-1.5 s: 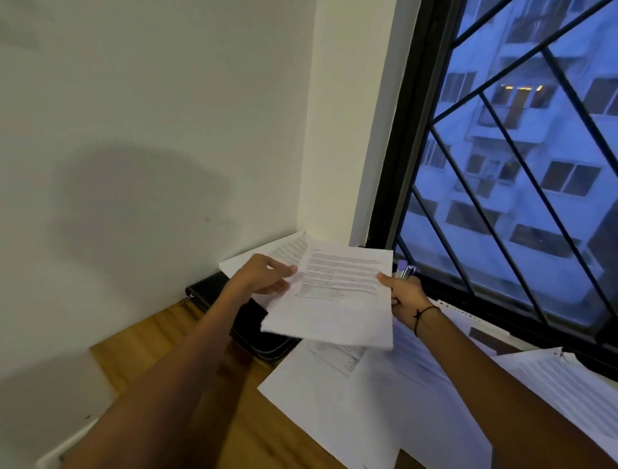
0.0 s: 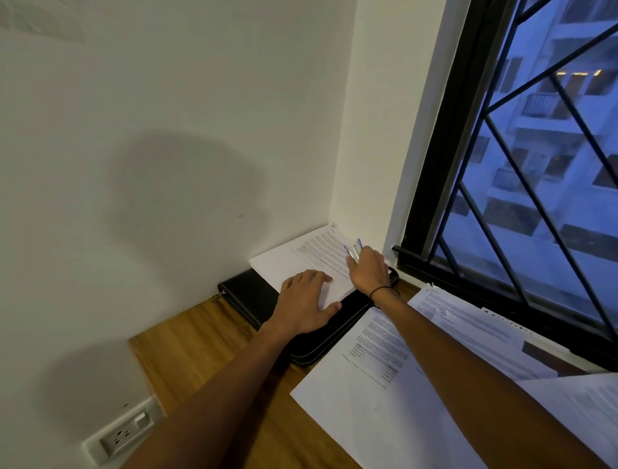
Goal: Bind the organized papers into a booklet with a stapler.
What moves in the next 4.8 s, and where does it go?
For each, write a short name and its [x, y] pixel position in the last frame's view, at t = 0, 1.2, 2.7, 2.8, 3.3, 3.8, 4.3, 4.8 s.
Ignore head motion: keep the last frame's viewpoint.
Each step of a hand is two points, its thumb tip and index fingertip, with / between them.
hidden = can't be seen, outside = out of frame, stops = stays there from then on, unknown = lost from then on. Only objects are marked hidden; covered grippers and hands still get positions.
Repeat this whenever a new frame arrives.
small blue and silver stapler: [354, 251] [343, 265] stops
set of printed white papers: [579, 406] [579, 406] outside outside outside outside outside outside
left hand: [341, 302]/[330, 277] [410, 351]/[396, 334] outside/[585, 376] [613, 394]/[594, 377] [578, 349]/[582, 355] [542, 323]/[549, 329] [481, 285]/[488, 288] [545, 340]/[549, 344]
right hand: [349, 256]/[360, 258] [428, 343]/[433, 312] outside outside outside outside outside outside

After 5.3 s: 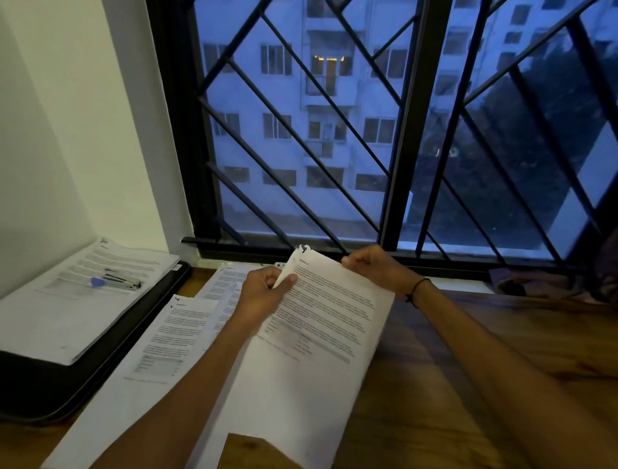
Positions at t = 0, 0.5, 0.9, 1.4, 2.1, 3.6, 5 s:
set of printed white papers: [304, 343] [318, 291] [321, 241] [303, 263] [288, 336] [257, 378] [254, 358]
left hand: [295, 277]/[293, 283] [281, 236]/[284, 235] [290, 215]/[290, 209] [273, 234]/[274, 228] [262, 293]/[262, 285] [240, 322]/[247, 308] [238, 308]/[227, 282]
right hand: [340, 261]/[341, 276] [337, 268]/[337, 259] [347, 231]/[346, 216] [322, 250]/[319, 234] [312, 299]/[310, 280] [284, 309]/[288, 292] [294, 312]/[286, 293]

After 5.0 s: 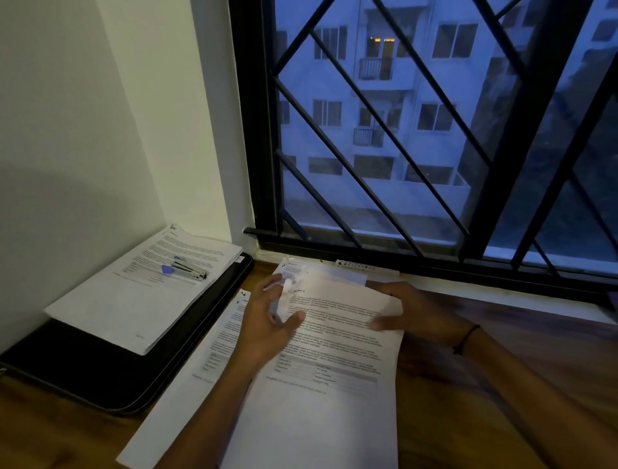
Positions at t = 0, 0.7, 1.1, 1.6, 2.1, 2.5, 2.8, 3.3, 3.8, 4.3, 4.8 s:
set of printed white papers: [323, 372] [349, 334] [354, 249] [342, 251] [323, 265] [299, 261] [284, 266] [304, 268] [305, 258] [309, 310] [306, 326]
left hand: [306, 314]/[296, 283] [309, 277]/[306, 267] [316, 210]/[309, 199] [317, 256]/[309, 239] [268, 214]/[224, 174] [237, 223]/[239, 227] [220, 244]/[216, 243] [252, 255]/[249, 250] [240, 238]/[242, 235] [230, 274]/[240, 264] [225, 290]/[238, 294]
right hand: [370, 325]/[359, 301] [374, 301]/[367, 283] [387, 235]/[385, 216] [365, 266]/[365, 252] [352, 246]/[360, 252] [325, 240]/[331, 218] [343, 260]/[342, 243] [346, 274]/[354, 257] [353, 260]/[362, 247] [358, 314]/[349, 298] [353, 300]/[357, 289]

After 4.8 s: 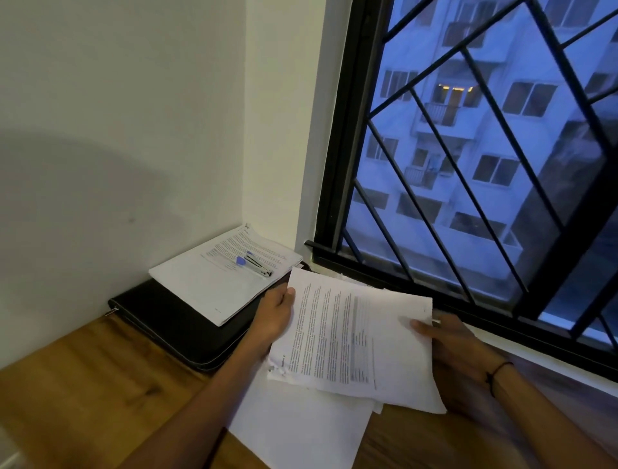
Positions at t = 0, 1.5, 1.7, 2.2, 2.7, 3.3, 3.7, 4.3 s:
small blue and silver stapler: [254, 263] [255, 254] [282, 257] [309, 276] [306, 269] [306, 281] [306, 282] [302, 285]
set of printed white papers: [355, 338] [333, 366] [344, 364] [347, 370] [346, 372] [345, 375] stops
left hand: [291, 289]/[300, 296] [281, 307]/[283, 322] [283, 307]/[284, 320] [283, 307]/[282, 324] [286, 307]/[285, 324] [289, 308]/[289, 323] [290, 308]/[289, 325] [291, 308]/[291, 320]
right hand: [406, 325]/[407, 318] [257, 259]/[259, 253] [279, 261]/[276, 257] [304, 286]/[296, 276] [308, 281]/[301, 268] [298, 292]/[298, 288] stops

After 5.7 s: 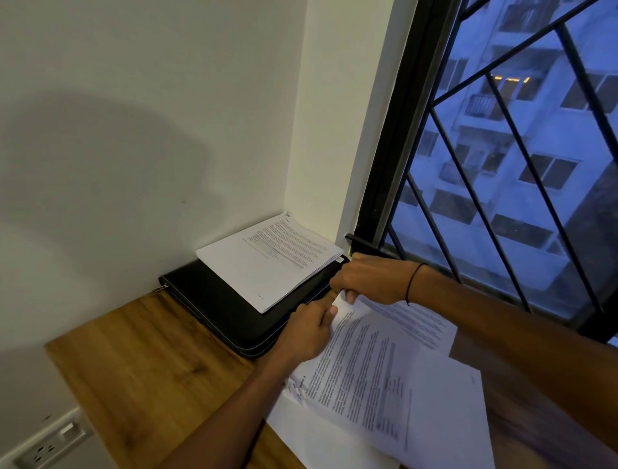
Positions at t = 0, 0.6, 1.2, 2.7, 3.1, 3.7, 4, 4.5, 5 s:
small blue and silver stapler: [345, 292] [364, 273] [397, 270] [333, 244] [290, 241] [298, 254] stops
set of printed white papers: [392, 385] [389, 382] [357, 338] [267, 252] [261, 247] [268, 257] stops
set of printed white papers: [328, 442] [328, 442] [328, 442] [328, 442] [328, 442] [328, 442] [383, 417] [447, 461] [518, 451]
left hand: [333, 304]/[336, 309] [333, 303]/[335, 317] [314, 275]/[311, 275] [291, 291]/[280, 261] [296, 293]/[281, 258] [320, 301]/[318, 299] [366, 351]/[359, 322] [386, 354]/[369, 316] [399, 344]/[397, 335]
right hand: [343, 294]/[351, 294] [353, 289]/[360, 280] [371, 284]/[376, 286] [322, 254]/[335, 247] [282, 251]/[294, 240] [362, 281]/[366, 284] [395, 320]/[406, 305] [410, 361]/[421, 342] [464, 330]/[495, 326]

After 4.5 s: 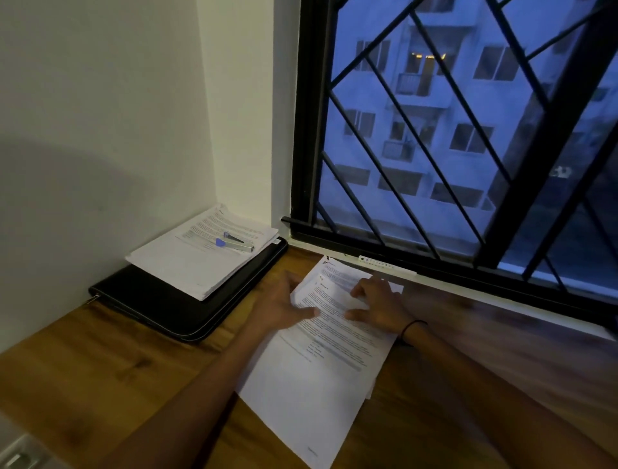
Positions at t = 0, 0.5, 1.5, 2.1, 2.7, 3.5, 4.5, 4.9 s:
set of printed white papers: [319, 358] [350, 348] [377, 352] [376, 346] [386, 341] [368, 318] [355, 238] [352, 233]
left hand: [319, 313]/[301, 284] [329, 301]/[328, 295] [343, 278]/[347, 267] [337, 275]/[346, 272] [339, 273]/[348, 271] [341, 270]/[340, 260] [341, 229]/[334, 218] [341, 222]/[326, 210]
right hand: [343, 316]/[351, 297] [382, 279]/[408, 271] [405, 301]/[415, 283] [404, 275]/[425, 250] [421, 286]/[434, 280] [393, 281]/[406, 274] [380, 237]/[380, 227] [381, 229]/[378, 225]

